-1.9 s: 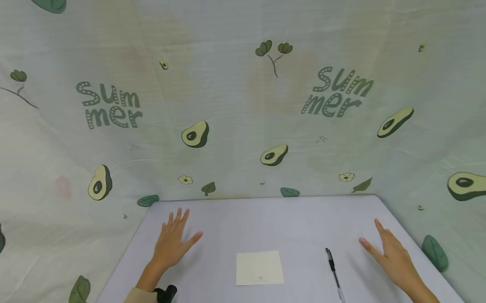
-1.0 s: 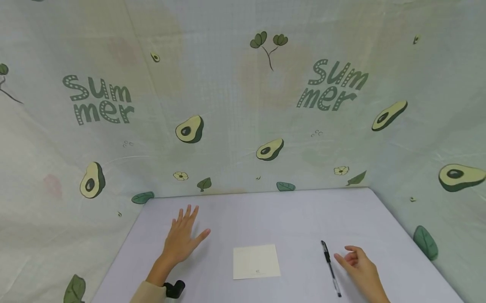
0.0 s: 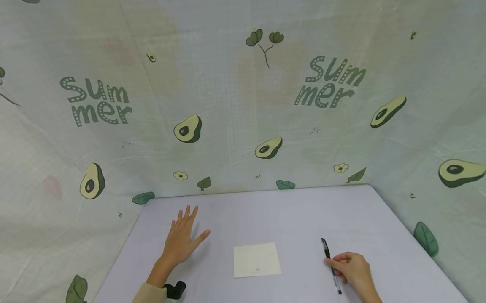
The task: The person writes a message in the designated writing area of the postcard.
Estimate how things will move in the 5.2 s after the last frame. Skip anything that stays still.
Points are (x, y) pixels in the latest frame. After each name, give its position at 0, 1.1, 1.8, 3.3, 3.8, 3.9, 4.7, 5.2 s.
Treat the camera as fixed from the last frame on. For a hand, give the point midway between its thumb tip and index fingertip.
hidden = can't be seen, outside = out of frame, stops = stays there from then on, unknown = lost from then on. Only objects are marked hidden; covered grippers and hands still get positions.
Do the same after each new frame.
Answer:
black and clear gel pen: (331, 267) (331, 266) (322, 257) (283, 240) (274, 246) (273, 247) (272, 252) (272, 258)
pen cap with black clip: (324, 244) (321, 243) (310, 234) (262, 236) (252, 244) (252, 245) (250, 251) (251, 257)
left hand: (202, 222) (202, 223) (204, 223) (247, 235) (254, 245) (255, 247) (256, 255) (254, 261)
right hand: (334, 266) (334, 268) (324, 258) (284, 244) (277, 250) (276, 251) (275, 260) (277, 266)

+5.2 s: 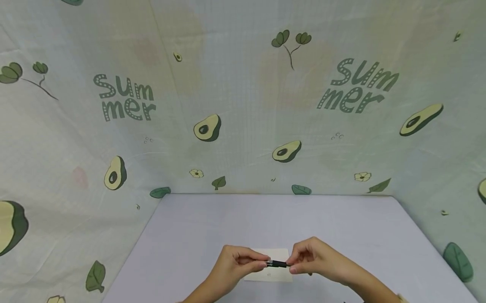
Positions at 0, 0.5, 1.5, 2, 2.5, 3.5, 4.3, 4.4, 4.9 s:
black and clear gel pen: (287, 266) (288, 269) (317, 264) (329, 257) (327, 257) (322, 249) (327, 235) stops
pen cap with black clip: (265, 263) (266, 265) (246, 253) (238, 247) (234, 245) (230, 249) (213, 250) stops
right hand: (292, 275) (294, 277) (321, 269) (330, 262) (329, 261) (321, 245) (322, 238) stops

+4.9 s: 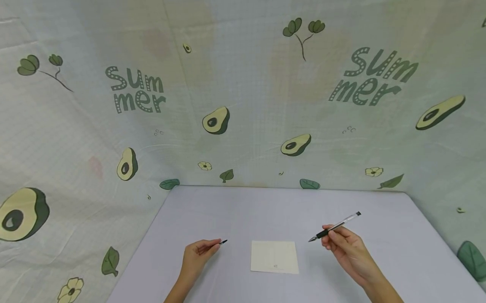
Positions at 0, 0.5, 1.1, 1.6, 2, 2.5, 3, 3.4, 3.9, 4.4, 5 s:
black and clear gel pen: (334, 227) (335, 229) (324, 238) (316, 239) (311, 238) (303, 238) (294, 239) (289, 240) (280, 239) (276, 241) (274, 243)
pen cap with black clip: (220, 242) (219, 246) (214, 249) stops
left hand: (220, 248) (218, 252) (215, 254) (216, 253) (233, 250) (254, 249) (258, 251) (257, 252) unknown
right hand: (331, 235) (332, 234) (316, 239) (306, 241) (301, 239) (292, 238) (283, 240) (277, 241) (269, 243) (265, 245) (263, 245)

